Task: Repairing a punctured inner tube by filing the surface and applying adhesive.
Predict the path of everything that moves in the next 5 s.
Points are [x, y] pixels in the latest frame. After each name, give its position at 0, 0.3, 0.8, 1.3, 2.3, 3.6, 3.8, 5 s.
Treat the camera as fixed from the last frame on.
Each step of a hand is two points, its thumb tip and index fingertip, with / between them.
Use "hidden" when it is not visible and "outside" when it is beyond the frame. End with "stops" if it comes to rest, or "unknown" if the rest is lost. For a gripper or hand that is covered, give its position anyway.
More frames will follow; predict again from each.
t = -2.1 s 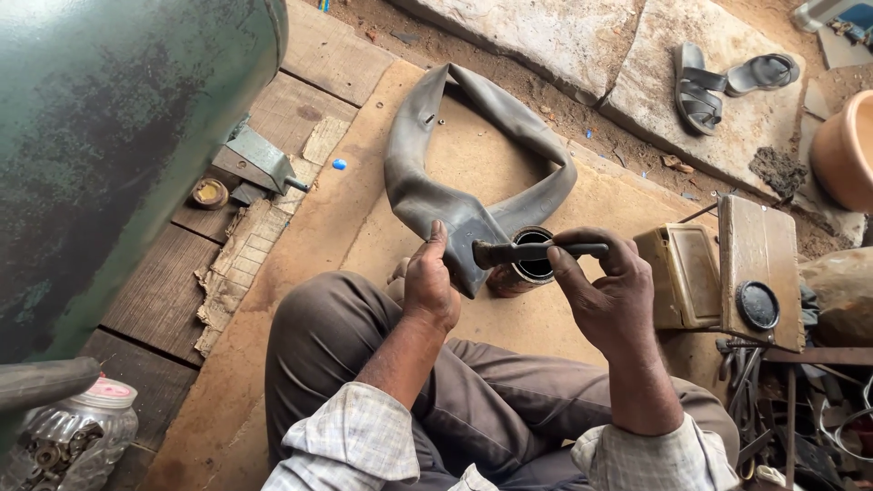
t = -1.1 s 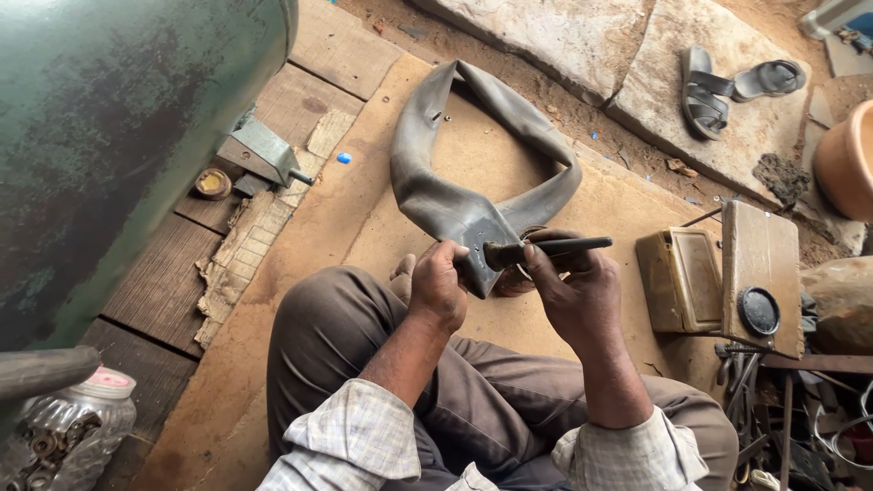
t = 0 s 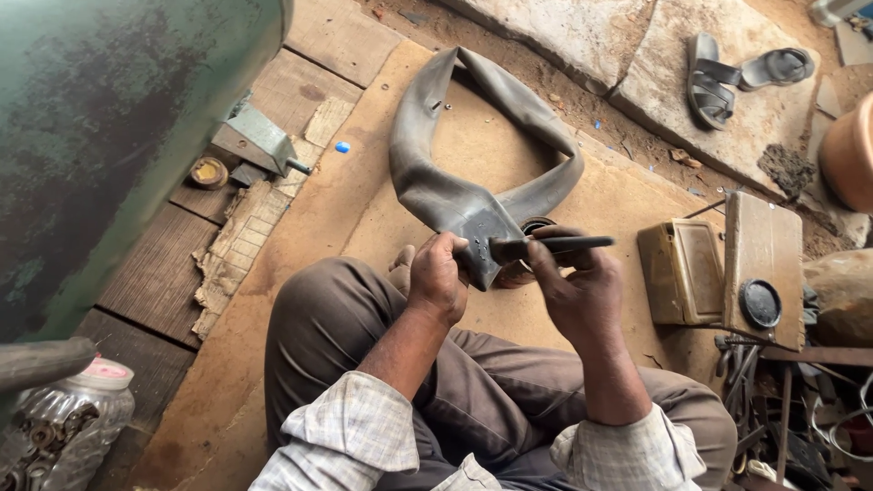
black-handled glue brush: [548, 245] [542, 250] [551, 249] [543, 248] [540, 229] [521, 209] [523, 210] [524, 222]
right hand: [528, 246]/[532, 233] [525, 251]/[528, 240] [531, 249]/[535, 237] [524, 250]/[525, 236] [524, 233]/[524, 229] [501, 213]/[504, 212] [504, 210]/[507, 211] [507, 223]/[505, 221]

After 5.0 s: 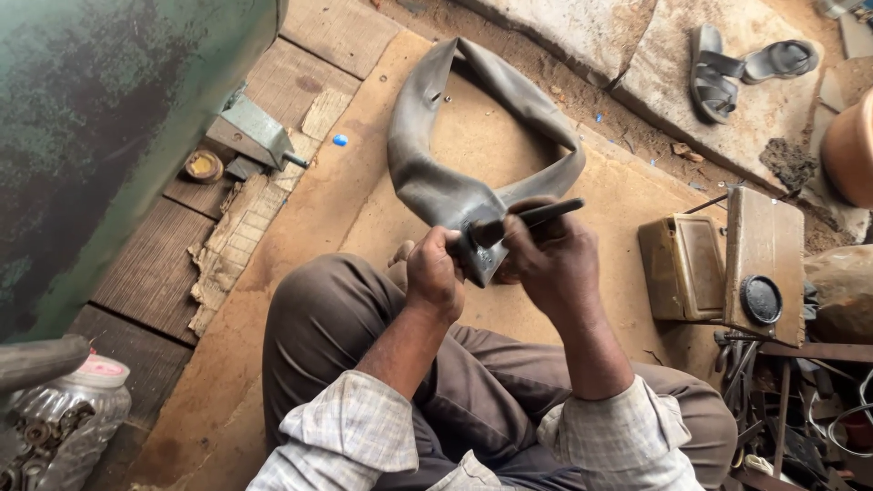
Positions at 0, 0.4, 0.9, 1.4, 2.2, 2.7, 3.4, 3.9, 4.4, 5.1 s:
black-handled glue brush: [527, 218] [533, 213] [519, 246] [517, 255] [535, 279] [531, 294] [529, 281] [535, 298] [536, 302] [545, 298]
left hand: [451, 230]/[459, 235] [451, 231]/[462, 232] [447, 229]/[453, 232] [444, 228]/[454, 231] [448, 229]/[457, 238] [444, 232]/[446, 241] [447, 232]/[454, 240] [447, 233]/[447, 244] [448, 237]/[448, 247] [468, 249]/[472, 250]
right hand: [509, 219]/[507, 217] [513, 216]/[514, 204] [494, 250]/[496, 232] [494, 261]/[496, 242] [516, 283]/[514, 266] [515, 297]/[511, 279] [510, 283]/[509, 268] [519, 299]/[517, 285] [518, 302]/[516, 286] [529, 300]/[525, 284]

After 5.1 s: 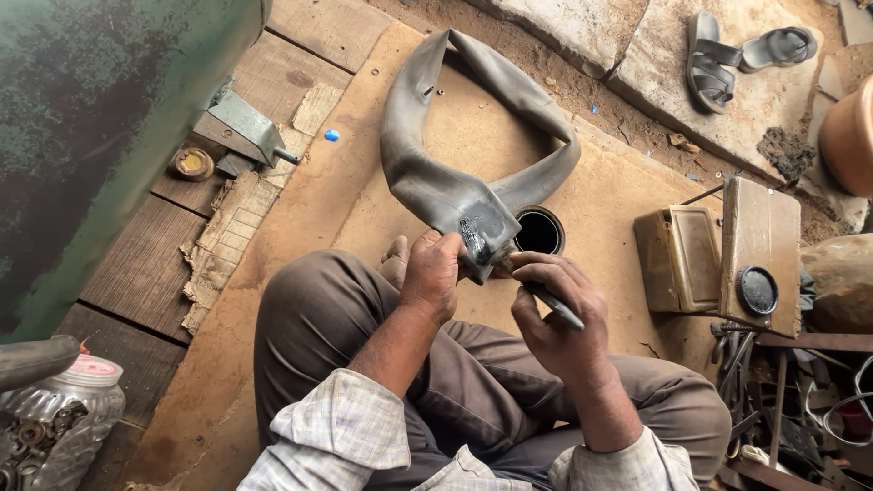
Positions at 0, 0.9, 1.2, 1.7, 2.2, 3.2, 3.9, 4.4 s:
black-handled glue brush: [537, 291] [529, 284] [540, 285] [541, 286] [529, 289] [516, 271] [512, 262] [518, 249]
right hand: [522, 292]/[518, 276] [512, 283]/[506, 266] [522, 285]/[517, 266] [526, 287]/[521, 271] [514, 292]/[509, 274] [500, 277]/[498, 262] [491, 266]/[491, 245] [496, 253]/[497, 233]

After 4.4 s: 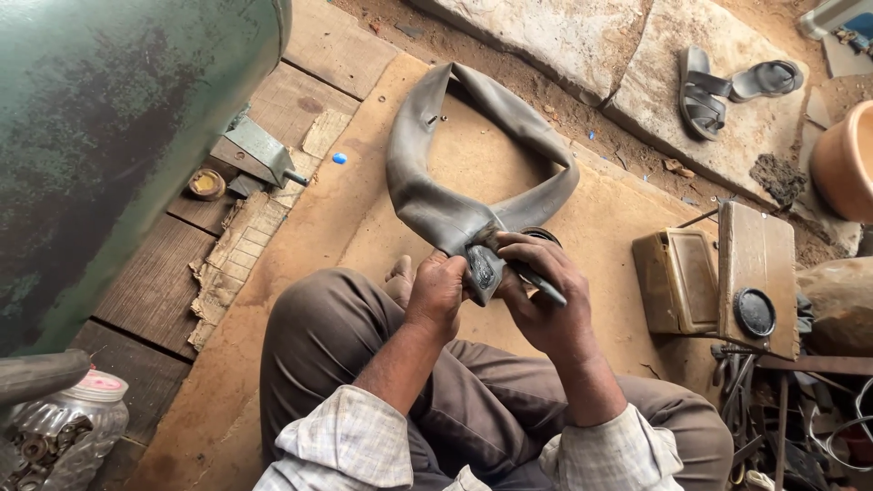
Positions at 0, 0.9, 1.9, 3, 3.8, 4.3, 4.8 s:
black-handled glue brush: [522, 270] [526, 290] [526, 276] [547, 251] [531, 236] [538, 252] [540, 256]
right hand: [501, 274]/[502, 254] [508, 296]/[504, 278] [506, 280]/[506, 262] [529, 246]/[531, 238] [513, 231]/[515, 223] [521, 249]/[523, 238] [522, 252]/[524, 241]

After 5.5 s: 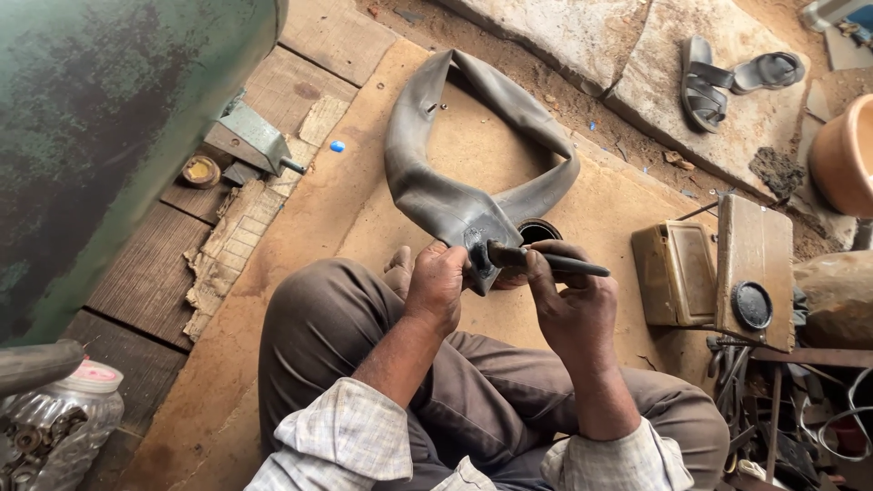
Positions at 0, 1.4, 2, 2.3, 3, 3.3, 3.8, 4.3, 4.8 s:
black-handled glue brush: [547, 262] [533, 251] [543, 231] [535, 229] [535, 224] [534, 230] [542, 239] [542, 246] [534, 239]
right hand: [530, 257]/[532, 245] [515, 248]/[519, 238] [526, 224]/[528, 220] [518, 225]/[520, 217] [519, 218]/[521, 213] [519, 225]/[521, 219] [527, 233]/[528, 228] [526, 241]/[528, 232] [517, 236]/[519, 227]

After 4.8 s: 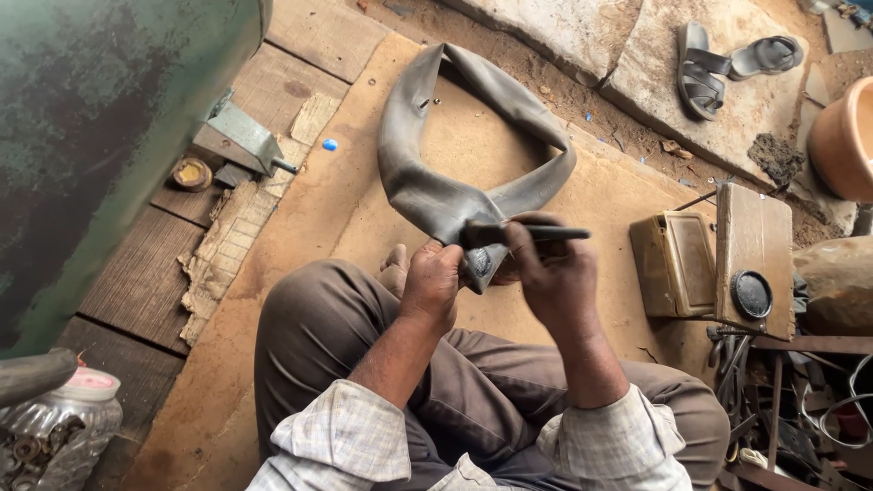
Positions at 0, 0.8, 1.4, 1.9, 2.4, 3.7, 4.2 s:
black-handled glue brush: [528, 233] [521, 242] [525, 243] [523, 257] [538, 292] [540, 304] [552, 294]
left hand: [462, 251]/[468, 247] [433, 222]/[466, 230] [434, 222]/[468, 232] [436, 223]/[467, 233] [433, 225]/[460, 234] stops
right hand: [511, 230]/[512, 222] [504, 242]/[499, 228] [506, 243]/[499, 232] [503, 262]/[502, 245] [518, 297]/[515, 279] [522, 306]/[516, 291] [538, 292]/[536, 277]

